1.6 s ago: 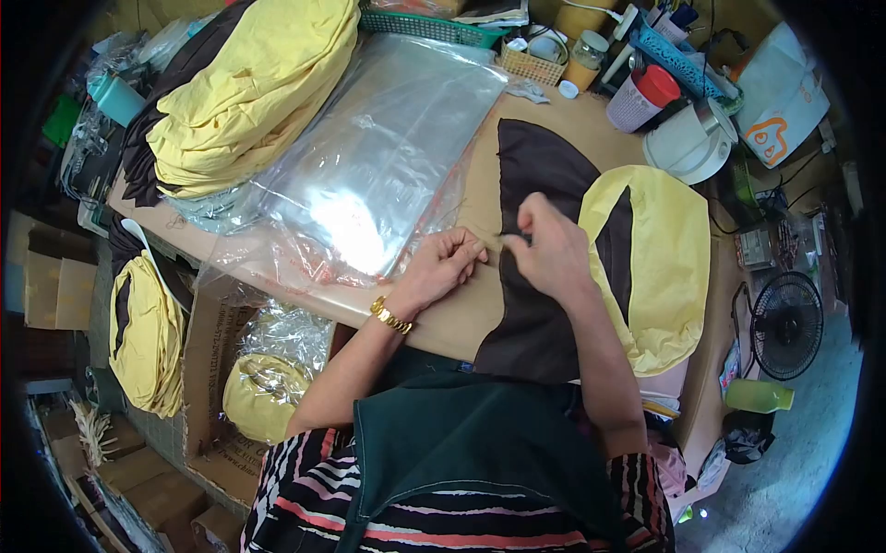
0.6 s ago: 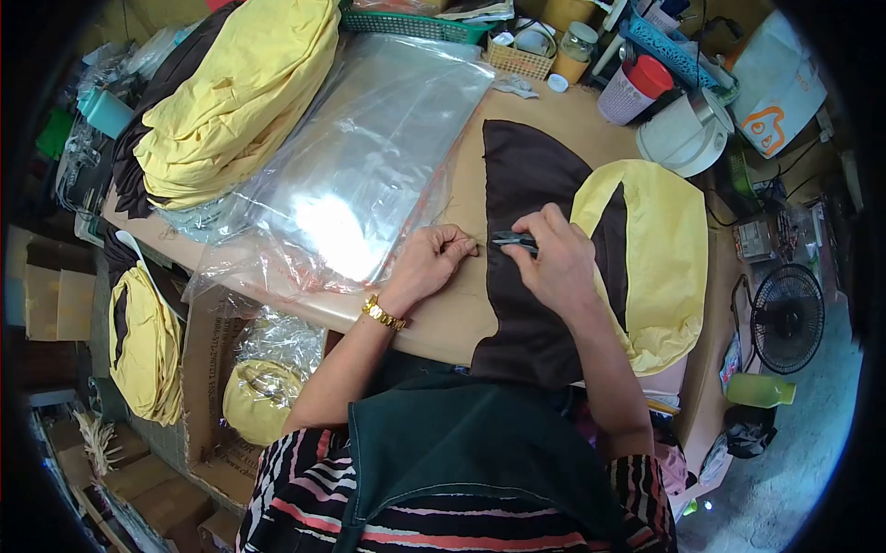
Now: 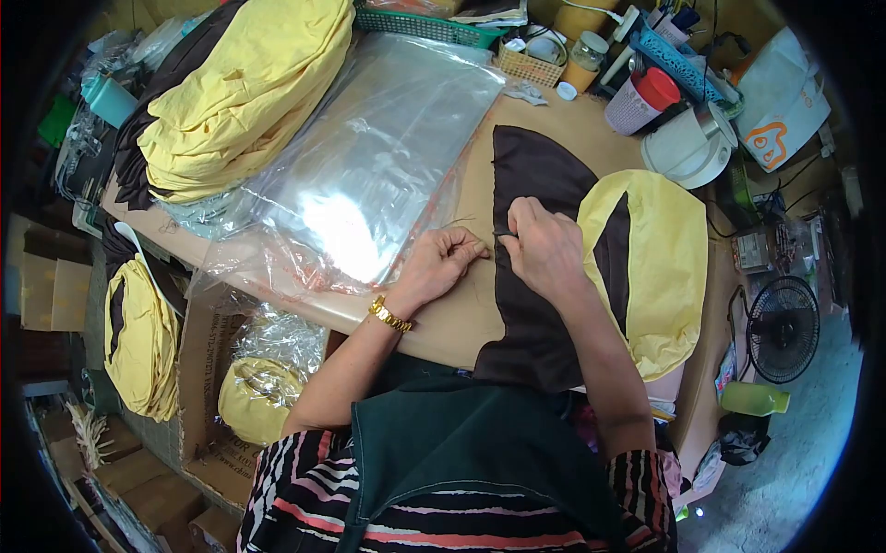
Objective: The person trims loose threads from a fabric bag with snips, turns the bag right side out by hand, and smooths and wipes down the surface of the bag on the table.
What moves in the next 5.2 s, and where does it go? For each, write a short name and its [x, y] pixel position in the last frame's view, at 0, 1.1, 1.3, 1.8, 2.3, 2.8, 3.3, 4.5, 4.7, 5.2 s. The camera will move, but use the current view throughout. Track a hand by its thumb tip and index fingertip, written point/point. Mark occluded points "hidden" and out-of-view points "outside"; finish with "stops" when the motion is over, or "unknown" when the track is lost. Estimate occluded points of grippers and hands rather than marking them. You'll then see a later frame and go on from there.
yellow fabric bag with brown lining: [606, 265] [610, 267] [610, 266] [613, 269] [615, 267] [614, 262] [614, 268] [636, 262] [639, 264] [623, 263]
black thread snips: [512, 236] [548, 200] [551, 201] [549, 202] [526, 225] [573, 191] [546, 201] [578, 131] [587, 137] [586, 154]
left hand: [482, 243]/[482, 255] [474, 243]/[463, 251] [449, 238]/[435, 248] [492, 223]/[489, 231] [495, 224]/[491, 233] [532, 171]/[499, 139] [445, 325]/[436, 295] [537, 151]/[530, 163] [542, 231]/[523, 248] [525, 218]/[501, 197]
right hand: [505, 242]/[517, 224] [541, 197]/[549, 193] [544, 194]/[551, 193] [536, 195]/[546, 191] [523, 231]/[534, 216] [561, 180]/[574, 178] [543, 207]/[557, 191] [554, 124]/[556, 135] [567, 126]/[567, 134] [565, 134]/[566, 128]

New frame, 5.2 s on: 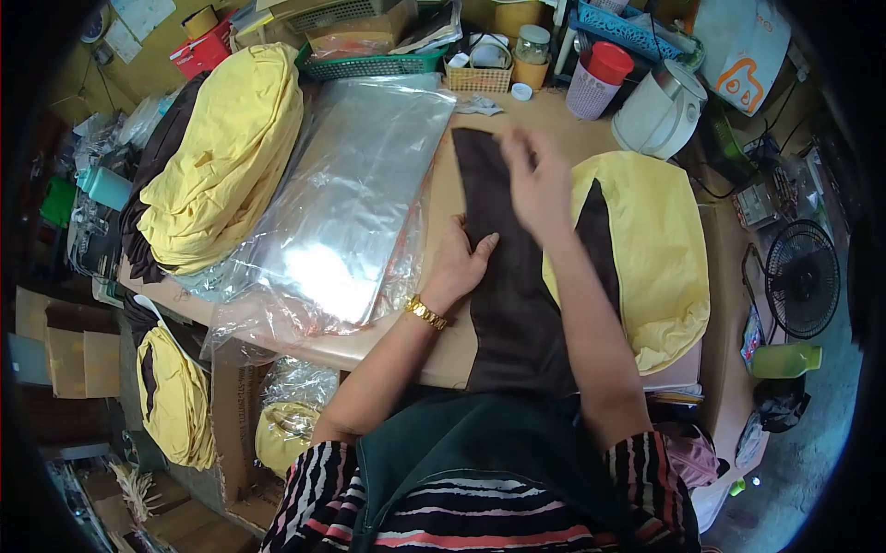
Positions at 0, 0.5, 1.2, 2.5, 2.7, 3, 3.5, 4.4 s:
yellow fabric bag with brown lining: [598, 257] [584, 261] [582, 263] [568, 274] [565, 270] [575, 262] [576, 264] [572, 254]
black thread snips: [530, 156] [489, 209] [494, 210] [473, 299] [469, 295] [513, 240] [508, 244] [504, 240]
left hand: [492, 233]/[468, 217] [426, 275]/[427, 281] [465, 249]/[461, 258] [442, 299]/[439, 312] [435, 294]/[434, 312] [456, 264]/[445, 258] [434, 311]/[437, 316] [466, 317]/[461, 326]
right hand: [502, 143]/[505, 135] [490, 213]/[492, 202] [492, 214]/[495, 203] [479, 308]/[488, 299] [472, 300]/[476, 287] [487, 244]/[509, 226] [492, 251]/[502, 231] [494, 241]/[505, 225]

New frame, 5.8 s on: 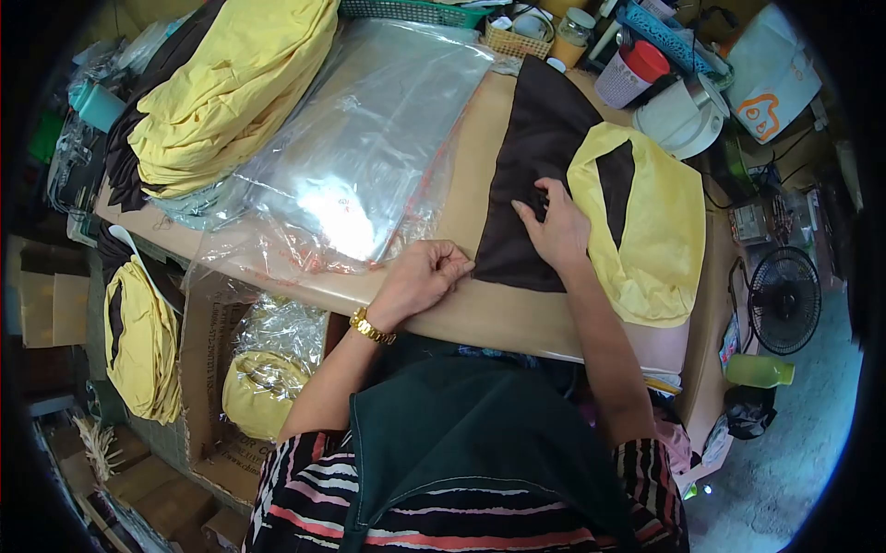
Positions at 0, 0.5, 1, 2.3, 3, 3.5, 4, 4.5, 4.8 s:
yellow fabric bag with brown lining: [598, 205] [582, 208] [583, 207] [600, 208] [603, 210] [590, 206] [603, 203] [616, 205] [621, 205]
black thread snips: [541, 202] [494, 250] [518, 265] [507, 268] [506, 266] [543, 259] [568, 248] [604, 234] [601, 238]
left hand: [469, 263]/[459, 272] [434, 267]/[423, 275] [427, 279]/[413, 260] [448, 249]/[467, 253] [457, 254]/[478, 259] [421, 224]/[401, 186] [459, 219]/[451, 200] [480, 253]/[479, 234] [516, 184]/[478, 157]
right hand: [520, 205]/[543, 185] [488, 262]/[496, 230] [499, 267]/[507, 259] [504, 275]/[518, 258] [502, 279]/[525, 269] [530, 254]/[536, 246] [544, 243]/[540, 243] [592, 231]/[578, 216] [588, 238]/[575, 221]

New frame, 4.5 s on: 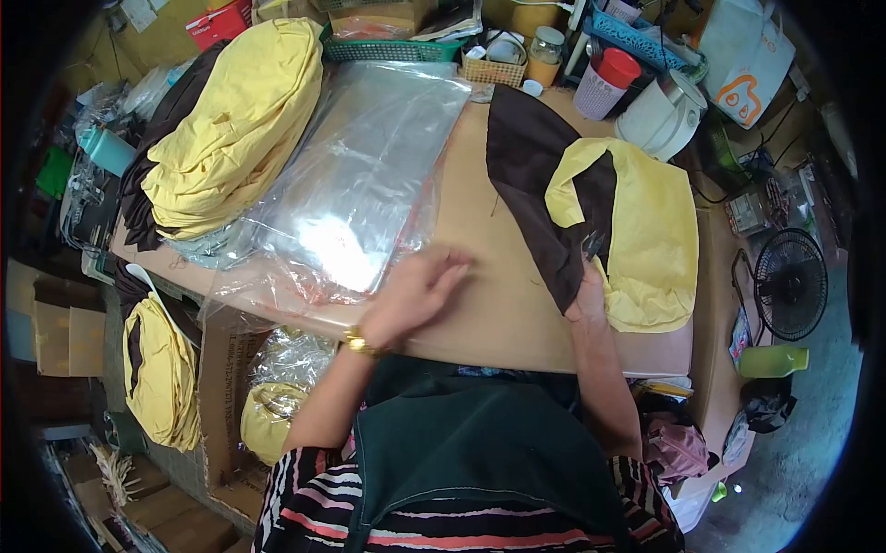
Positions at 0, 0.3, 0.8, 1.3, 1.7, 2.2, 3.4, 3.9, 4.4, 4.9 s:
yellow fabric bag with brown lining: [598, 216] [603, 215] [587, 243] [612, 239] [614, 237] [613, 240] [593, 252] [584, 257] [549, 254] [519, 242]
black thread snips: [590, 246] [588, 250] [531, 216] [595, 201] [608, 199] [592, 202] [675, 272] [647, 262] [494, 109] [583, 142]
left hand: [465, 276]/[464, 259] [494, 209]/[461, 187] [427, 217]/[422, 235] [429, 203]/[423, 164] [488, 392]/[512, 388] [519, 272]/[521, 240] [434, 297]/[422, 298] [432, 282]/[414, 276] [411, 319]/[401, 302] [454, 349]/[460, 342]
right hand: [576, 245]/[563, 232] [573, 251]/[560, 237] [522, 214]/[531, 206] [580, 195]/[570, 198] [594, 195]/[578, 192] [568, 195]/[562, 200] [655, 260]/[652, 263] [620, 263]/[620, 260] [476, 118]/[486, 96] [563, 140]/[552, 136]

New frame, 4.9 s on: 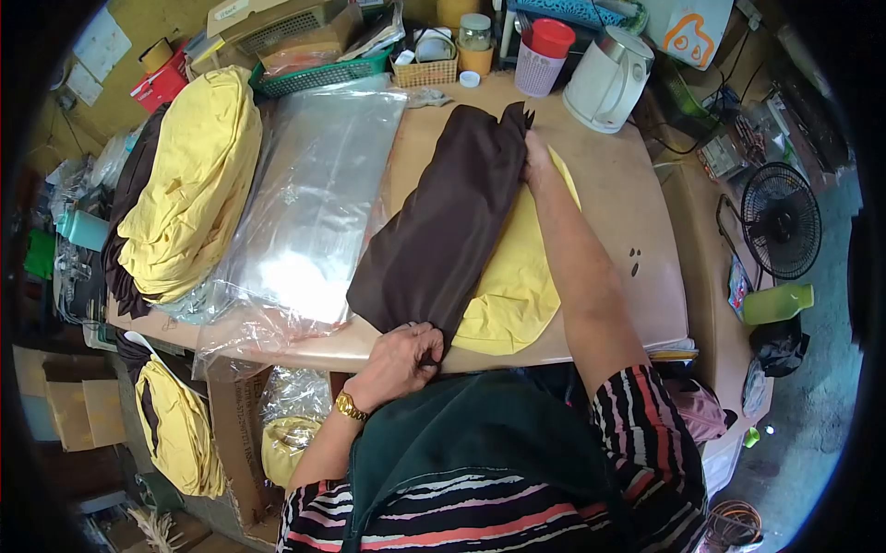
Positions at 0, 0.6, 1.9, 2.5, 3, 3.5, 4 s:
yellow fabric bag with brown lining: [478, 242] [336, 188] [425, 228] [443, 230] [447, 228] [447, 184] [437, 160]
left hand: [428, 362]/[431, 355] [68, 294]/[58, 267] [477, 281]/[468, 281] [434, 290]/[432, 276] [439, 245]/[435, 241] [499, 345]/[530, 324] [384, 238]/[365, 225]

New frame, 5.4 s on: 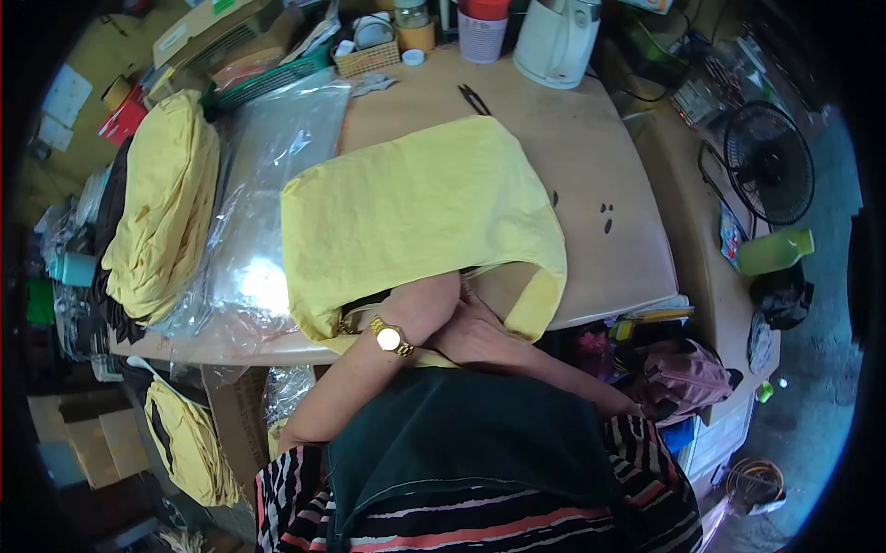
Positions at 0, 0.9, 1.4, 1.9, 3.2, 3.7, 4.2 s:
yellow fabric bag with brown lining: [422, 218] [415, 221] [401, 232] [393, 227] [417, 219] [410, 200] [428, 186]
left hand: [449, 270]/[447, 250] [431, 291]/[428, 258] [430, 315]/[429, 290] [473, 312]/[462, 306] [357, 306]/[344, 302] [383, 278]/[376, 296] [400, 302]/[368, 299]
right hand: [420, 333]/[406, 298] [426, 338]/[409, 311] [536, 264]/[552, 236] [526, 253]/[523, 239] [560, 203]/[566, 209] [408, 314]/[408, 307] [411, 298]/[411, 292]

